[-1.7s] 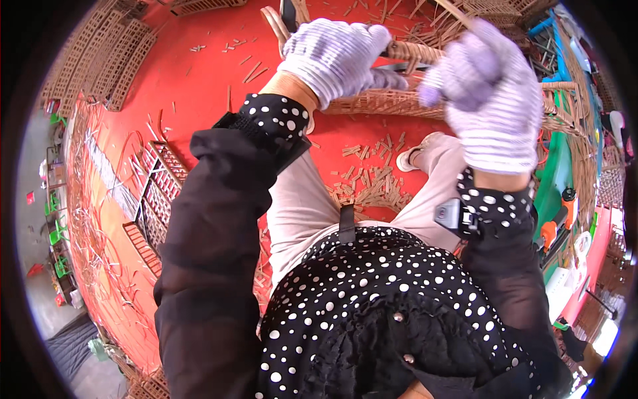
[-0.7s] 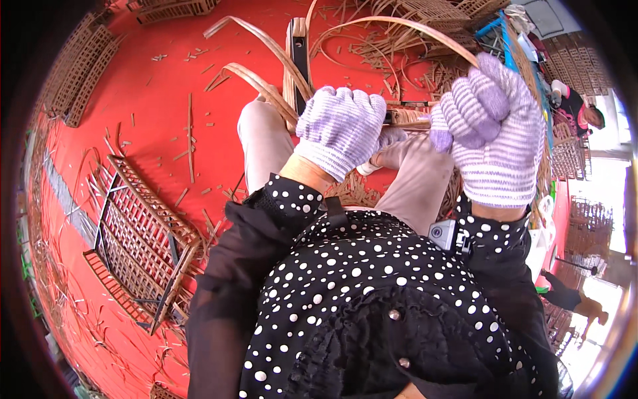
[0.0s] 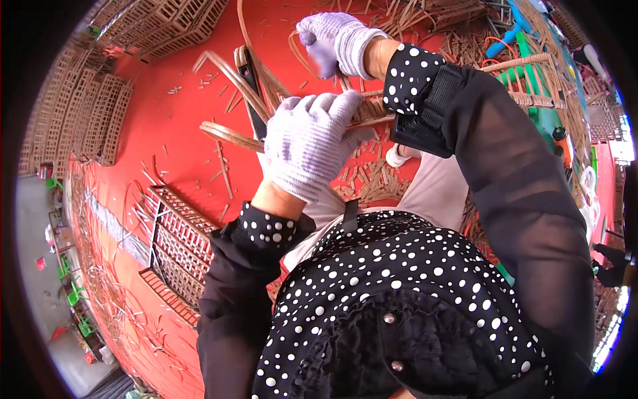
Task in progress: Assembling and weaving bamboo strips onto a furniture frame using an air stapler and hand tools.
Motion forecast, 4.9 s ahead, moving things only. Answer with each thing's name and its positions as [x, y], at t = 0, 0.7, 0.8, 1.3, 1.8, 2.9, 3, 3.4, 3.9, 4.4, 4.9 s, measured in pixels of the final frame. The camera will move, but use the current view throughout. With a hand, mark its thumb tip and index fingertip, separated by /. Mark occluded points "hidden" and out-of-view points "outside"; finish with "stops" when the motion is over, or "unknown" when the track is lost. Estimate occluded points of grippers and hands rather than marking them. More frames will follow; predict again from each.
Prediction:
woven bamboo furniture frame: [384, 106] [386, 109] [383, 100] [374, 90] [393, 107] [397, 124] [398, 126] [397, 118] [445, 115] [455, 112] [464, 118]
long bamboo strip: [296, 48] hidden hidden hidden hidden [336, 74] [323, 83] [332, 82] [478, 71] [470, 59] [472, 71]
left hand: [367, 132]/[357, 95] [337, 99]/[345, 66] [333, 82]/[343, 50] [319, 70]/[334, 46] [348, 159]/[356, 125] [393, 171]/[364, 156] [397, 176]/[371, 160] [420, 176]/[403, 173] [413, 162]/[403, 153] [442, 120]/[444, 111] [460, 148]/[451, 144]
right hand: [297, 28]/[298, 45] [359, 87]/[342, 49] [351, 66]/[341, 41] [338, 63]/[340, 32] [365, 165]/[380, 124] [421, 147]/[404, 121] [413, 154]/[394, 124] [403, 136]/[389, 114] [497, 148]/[491, 106] [501, 108]/[477, 104] [484, 98]/[467, 82]

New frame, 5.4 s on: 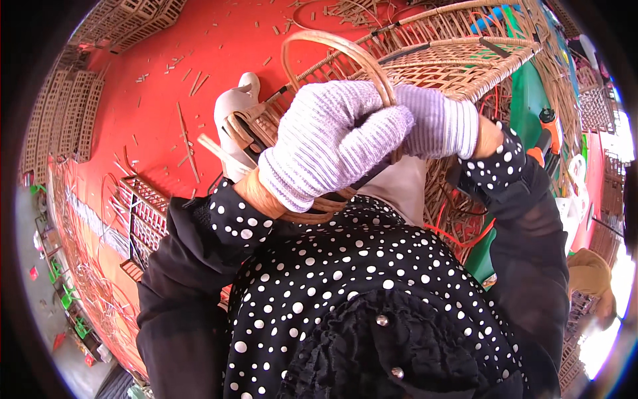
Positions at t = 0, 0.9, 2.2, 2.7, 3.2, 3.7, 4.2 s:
woven bamboo furniture frame: [419, 75] [401, 64] [428, 74] [407, 91] [397, 89] [390, 83] [370, 33]
long bamboo strip: [349, 48] [353, 43] [401, 128] [355, 109] [299, 92] [242, 81] outside
left hand: [398, 123]/[398, 121] [397, 93]/[404, 120] [406, 138]/[422, 115] [363, 182]/[345, 181] [363, 192]/[348, 185] [354, 177]/[344, 161] [252, 81]/[258, 63]
right hand: [380, 140]/[361, 129] [369, 118]/[356, 120] [395, 165]/[413, 144] [412, 172]/[431, 141] [420, 153]/[424, 122] [406, 154]/[405, 97] [339, 73]/[313, 54]

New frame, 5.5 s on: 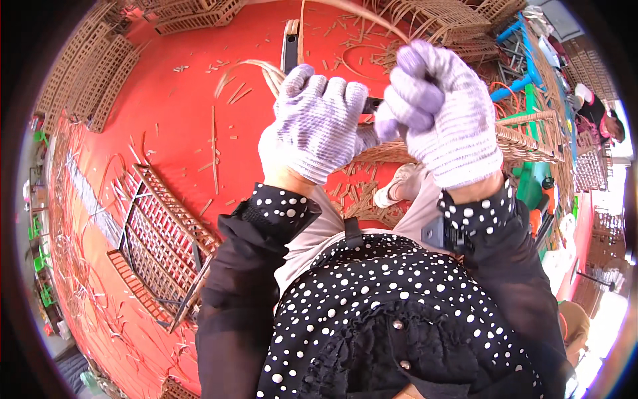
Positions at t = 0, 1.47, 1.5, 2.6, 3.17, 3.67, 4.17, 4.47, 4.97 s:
woven bamboo furniture frame: [409, 140] [394, 142] [399, 142] [419, 130] [419, 137] [434, 127] [418, 94] [419, 99] [394, 96]
long bamboo strip: [364, 14] [337, 30] [351, 23] [377, 116] [433, 184] [426, 20] [367, 13] [374, 6] [364, 23]
orange and black air stapler: [544, 204] [544, 204] [544, 204] [544, 204] [544, 204] [544, 204] [536, 209] [548, 218] [480, 170]
left hand: [375, 118]/[356, 99] [389, 132]/[388, 106] [392, 132]/[391, 104] [369, 136]/[369, 102] [379, 123]/[376, 97] [403, 116]/[370, 101] [400, 79]/[365, 74] [399, 65]/[374, 73] [381, 69]/[373, 64]
right hand: [424, 52]/[411, 69] [347, 39]/[354, 46] [352, 44]/[363, 48] [384, 137]/[383, 135] [436, 244]/[415, 262] unknown

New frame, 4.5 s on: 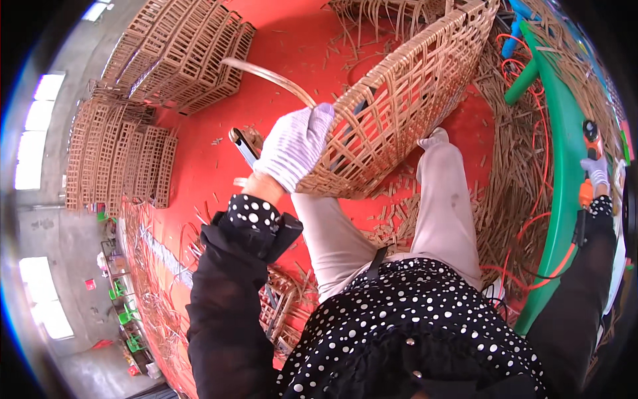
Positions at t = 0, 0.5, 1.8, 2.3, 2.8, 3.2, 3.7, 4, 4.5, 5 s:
woven bamboo furniture frame: [394, 110] [371, 119] [374, 109] [380, 109] [411, 129] [420, 121] [389, 132] stops
long bamboo strip: [271, 77] [278, 94] [270, 99] [283, 105] [290, 76] [308, 169] [335, 291] [336, 302] [327, 316] [390, 148]
orange and black air stapler: [590, 165] [466, 167] [389, 197] [580, 188] [585, 175] [581, 166] stops
red-handled pruning shears: [574, 258] [574, 258] [574, 258] [574, 258] [574, 258] [574, 258] [585, 248] [449, 153] [353, 150] [589, 263]
left hand: [322, 116]/[313, 131] [316, 125]/[310, 121] [314, 155]/[308, 118] [326, 140]/[307, 136] [332, 154]/[317, 120] [312, 162]/[322, 126] [357, 215]/[361, 200] [367, 230]/[362, 208] [368, 249]/[366, 221] [371, 255]/[367, 247]
right hand: [575, 149]/[583, 143] [462, 181]/[463, 157] [402, 182]/[384, 175] [571, 186]/[573, 165] [588, 165]/[587, 153] [580, 270]/[588, 269] [584, 234]/[597, 221] [470, 143]/[471, 100] [400, 144]/[382, 101] [581, 247]/[586, 246]

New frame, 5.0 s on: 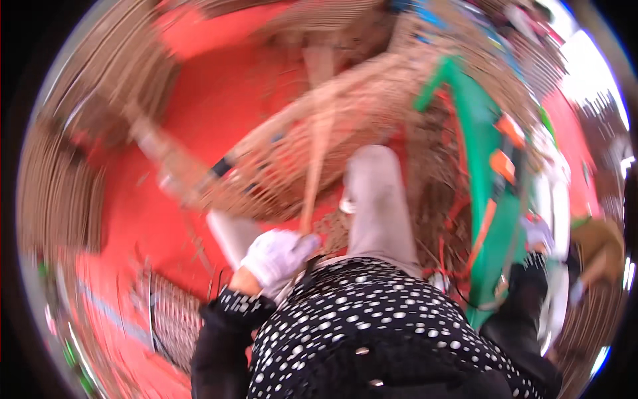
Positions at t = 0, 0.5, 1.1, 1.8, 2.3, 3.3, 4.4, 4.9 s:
woven bamboo furniture frame: [314, 140] [314, 140] [338, 122] [310, 148] [321, 124] [319, 125] [330, 114] [331, 113]
long bamboo strip: [319, 150] [451, 132] [499, 104] hidden hidden hidden hidden hidden
red-handled pruning shears: [533, 227] [525, 252] stops
metal weaving tool with yellow loop: [509, 265] [509, 265] [526, 256] [377, 87] [326, 189] [311, 211] [363, 196] [351, 162]
left hand: [311, 252]/[305, 246] [442, 173]/[410, 170] [301, 99]/[291, 78] [277, 192]/[256, 186] [309, 160]/[303, 156] [305, 157]/[298, 147] [329, 153]/[317, 132] [329, 146]/[323, 133]
right hand: [522, 220]/[528, 218] [521, 247]/[521, 252] [518, 252]/[520, 251] [369, 60]/[363, 59] [333, 188]/[336, 216] [319, 195]/[316, 216] [345, 158]/[348, 178] [343, 159]/[344, 175]

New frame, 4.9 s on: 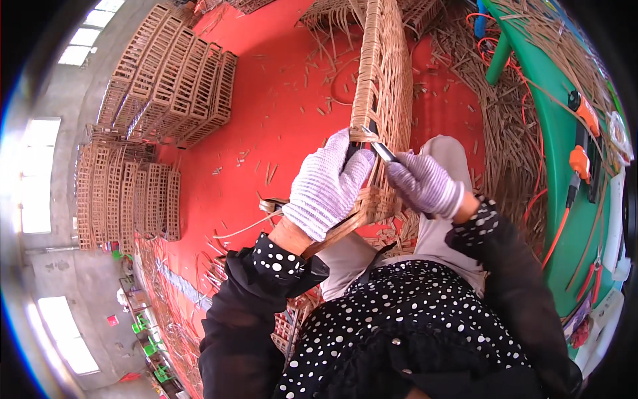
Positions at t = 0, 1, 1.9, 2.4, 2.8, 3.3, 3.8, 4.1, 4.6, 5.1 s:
woven bamboo furniture frame: [381, 105] [386, 102] [393, 110] [385, 102] [385, 93] [364, 116] [357, 126] [350, 122] [352, 131] [329, 168]
metal weaving tool with yellow loop: [399, 168] [424, 184] [478, 158] [430, 150] [381, 145] [416, 197] [350, 190] [381, 162] [458, 123] hidden
left hand: [366, 157]/[360, 141] [373, 135]/[366, 131] [435, 176]/[416, 166] [373, 158]/[354, 125] [355, 139]/[347, 135] [309, 126]/[305, 124] [284, 179]/[270, 160] [288, 168]/[262, 173] [302, 151]/[272, 165] [244, 217]/[237, 203]
right hand: [387, 166]/[392, 181] [399, 150]/[404, 177] [433, 155]/[450, 173] [426, 146]/[416, 156] [361, 150]/[365, 144] [400, 156]/[391, 162] [334, 194]/[321, 176] [337, 182]/[309, 171] [445, 100]/[431, 86] [592, 146]/[599, 129]

